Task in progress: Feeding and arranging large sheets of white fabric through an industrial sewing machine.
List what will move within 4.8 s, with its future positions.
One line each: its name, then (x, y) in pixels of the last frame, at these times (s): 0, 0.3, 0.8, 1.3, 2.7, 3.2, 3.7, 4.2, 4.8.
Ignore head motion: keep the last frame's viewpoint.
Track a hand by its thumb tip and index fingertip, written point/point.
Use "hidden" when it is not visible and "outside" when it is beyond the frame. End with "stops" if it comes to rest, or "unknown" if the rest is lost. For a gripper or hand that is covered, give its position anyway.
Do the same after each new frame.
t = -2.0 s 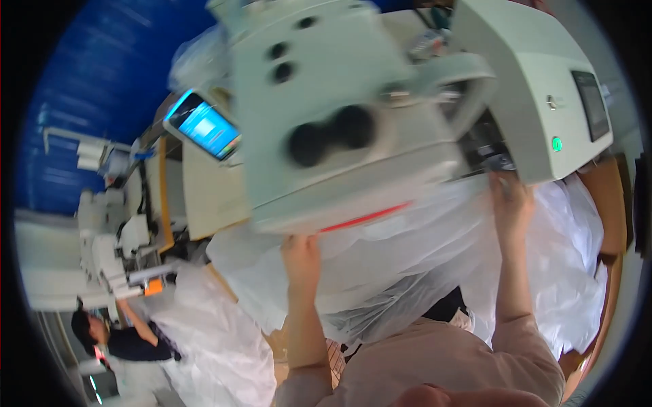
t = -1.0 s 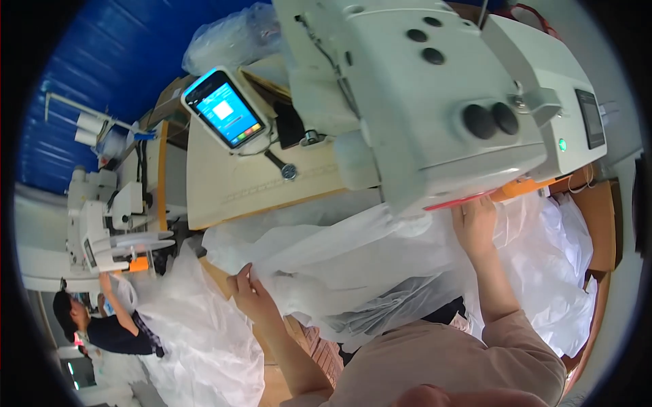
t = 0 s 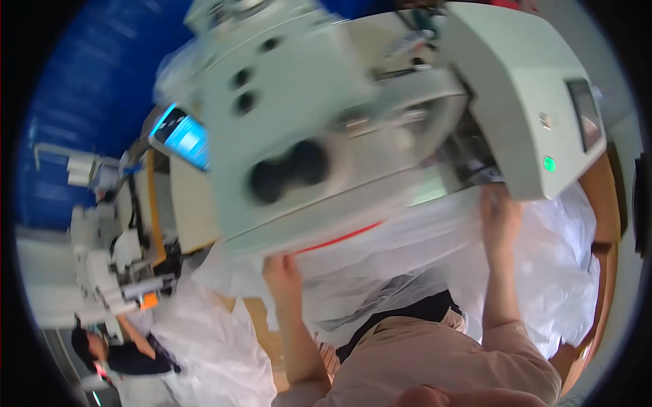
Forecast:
white translucent fabric sheet: (382, 263) (334, 270) (308, 280) (323, 275) hidden hidden hidden (488, 291) hidden
white translucent fabric sheet: hidden hidden hidden hidden (208, 349) (232, 330) (238, 304) (285, 257) (291, 274)
left hand: (287, 253)/(288, 249) (276, 235)/(273, 231) (251, 269)/(247, 265) (252, 287)/(253, 277) (229, 347)/(223, 355) (227, 352)/(228, 358) (339, 300)/(348, 285) (332, 290)/(331, 287) (363, 289)/(356, 275)
right hand: (489, 192)/(493, 184) (509, 166)/(517, 159) (462, 160)/(461, 156) (403, 215)/(406, 200) unknown

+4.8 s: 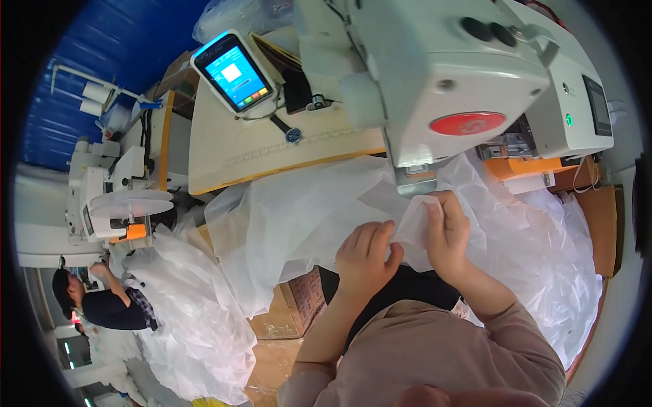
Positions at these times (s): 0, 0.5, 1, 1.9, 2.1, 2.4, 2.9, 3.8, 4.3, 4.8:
white translucent fabric sheet: (321, 214) (368, 208) (368, 217) (342, 212) (362, 213) (417, 217) (404, 227) (332, 218) (394, 217) (421, 224)
left hand: (393, 245)/(391, 225) (349, 203)/(343, 196) (332, 193)/(332, 183) (244, 224)/(241, 211) (247, 213)/(249, 198) (289, 212)/(298, 205) (326, 194)/(324, 187) (271, 228)/(271, 219) (267, 213)/(270, 201) (304, 206)/(306, 190)
right hand: (429, 201)/(425, 199) (430, 200)/(422, 198) (463, 160)/(456, 172) (445, 174)/(447, 158) (447, 173)/(449, 154) (494, 200)/(495, 190) (516, 161)/(521, 154) (481, 157)/(484, 143) (479, 179)/(478, 173) (518, 178)/(522, 172)

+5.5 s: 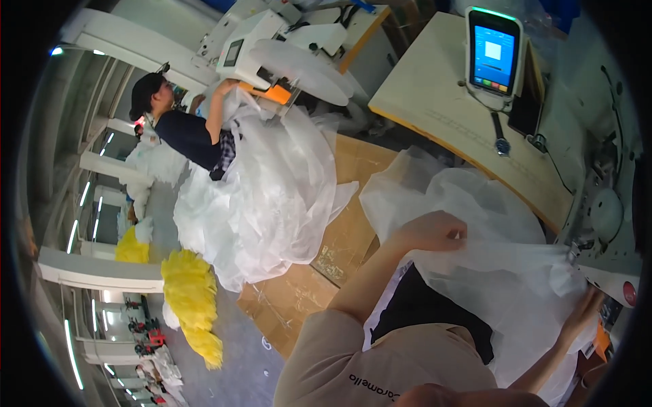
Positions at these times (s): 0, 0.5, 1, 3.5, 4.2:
white translucent fabric sheet: (489, 254) (501, 256) (541, 292) (553, 322) (553, 322)
white translucent fabric sheet: hidden hidden hidden (419, 212) (446, 213)
left hand: (456, 239)/(459, 236) (418, 210)/(423, 206) (466, 200)/(478, 191) (499, 302)/(495, 295) (471, 284)/(483, 275)
right hand: (590, 290)/(597, 282) (577, 289)/(590, 280) (577, 312)/(583, 308) (508, 325)/(514, 312) (513, 283)/(510, 272)

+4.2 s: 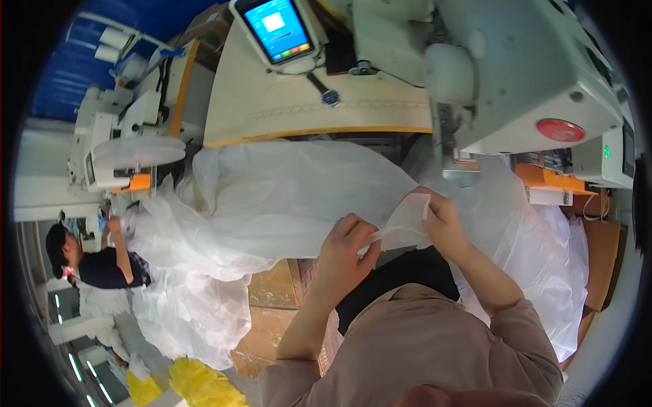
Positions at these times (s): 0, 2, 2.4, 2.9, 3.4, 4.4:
white translucent fabric sheet: (301, 198) (409, 208) (443, 204) (361, 199) (343, 200) (466, 203)
left hand: (372, 242)/(377, 228) (302, 177)/(311, 159) (377, 165)/(379, 164) (330, 178)/(328, 172) (281, 205)/(277, 188) (330, 165)/(338, 167)
right hand: (420, 211)/(407, 204) (505, 187)/(510, 179) (551, 188)/(553, 187) (504, 159)/(510, 144) (512, 150)/(523, 137) (556, 197)/(559, 194)

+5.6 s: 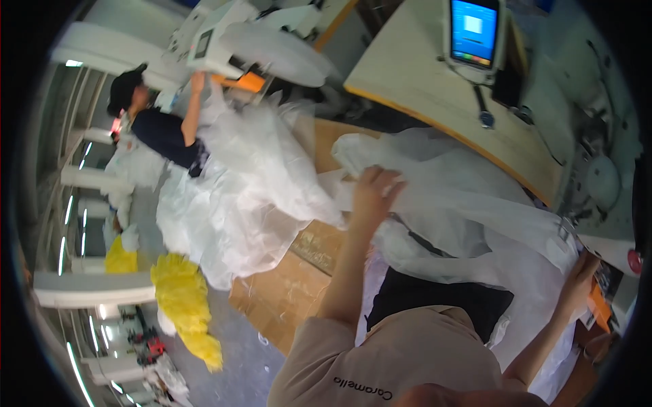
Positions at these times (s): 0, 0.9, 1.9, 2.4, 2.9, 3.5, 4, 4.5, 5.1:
white translucent fabric sheet: (469, 219) (581, 284) (505, 244) (537, 270) (538, 313) (538, 313) hidden hidden hidden
white translucent fabric sheet: hidden hidden (302, 160) (409, 178) (412, 176) (469, 193) (494, 231) (477, 220) (500, 224)
left hand: (395, 183)/(394, 178) (474, 184)/(484, 182) (377, 177)/(376, 167) (393, 185)/(395, 187) (420, 215)/(418, 223) (480, 215)/(493, 208) (473, 179)/(484, 175) (428, 168)/(440, 158) (400, 151)/(410, 141)
right hand: (584, 255)/(596, 250) (591, 304)/(593, 303) (602, 286)/(606, 281) (596, 308)/(603, 299) (515, 257)/(524, 237) (550, 244)/(544, 244) (572, 243)/(568, 245) (484, 340)/(485, 339) (569, 256)/(578, 250)

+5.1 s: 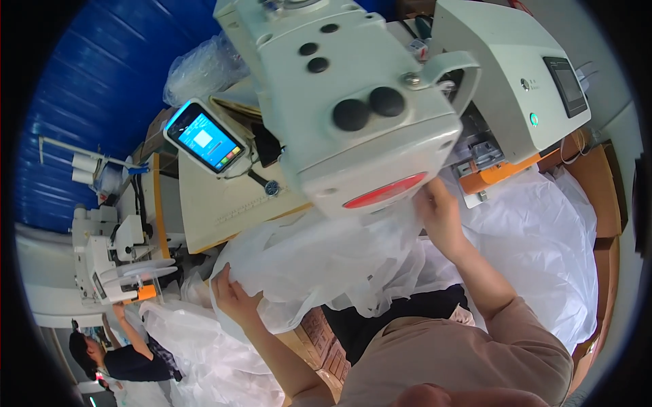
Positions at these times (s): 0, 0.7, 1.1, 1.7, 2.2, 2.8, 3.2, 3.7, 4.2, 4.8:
white translucent fabric sheet: (326, 259) (378, 246) (359, 256) (341, 257) (368, 256) (365, 248) (339, 265) (339, 257) (353, 256) (386, 246)
left hand: (234, 280)/(233, 268) (297, 243)/(299, 234) (277, 263)/(278, 258) (237, 283)/(233, 270) (263, 264)/(267, 254) (299, 241)/(293, 225) (295, 260)/(293, 257) (284, 275)/(283, 266) (250, 281)/(248, 268) (291, 245)/(291, 241)
right hand: (418, 198)/(420, 184) (492, 159)/(497, 148) (428, 217)/(435, 208) (415, 189)/(420, 183) (447, 200)/(444, 194) (488, 166)/(493, 158) (440, 175)/(444, 165) (449, 167)/(452, 153) (430, 197)/(431, 176) (490, 179)/(494, 171)

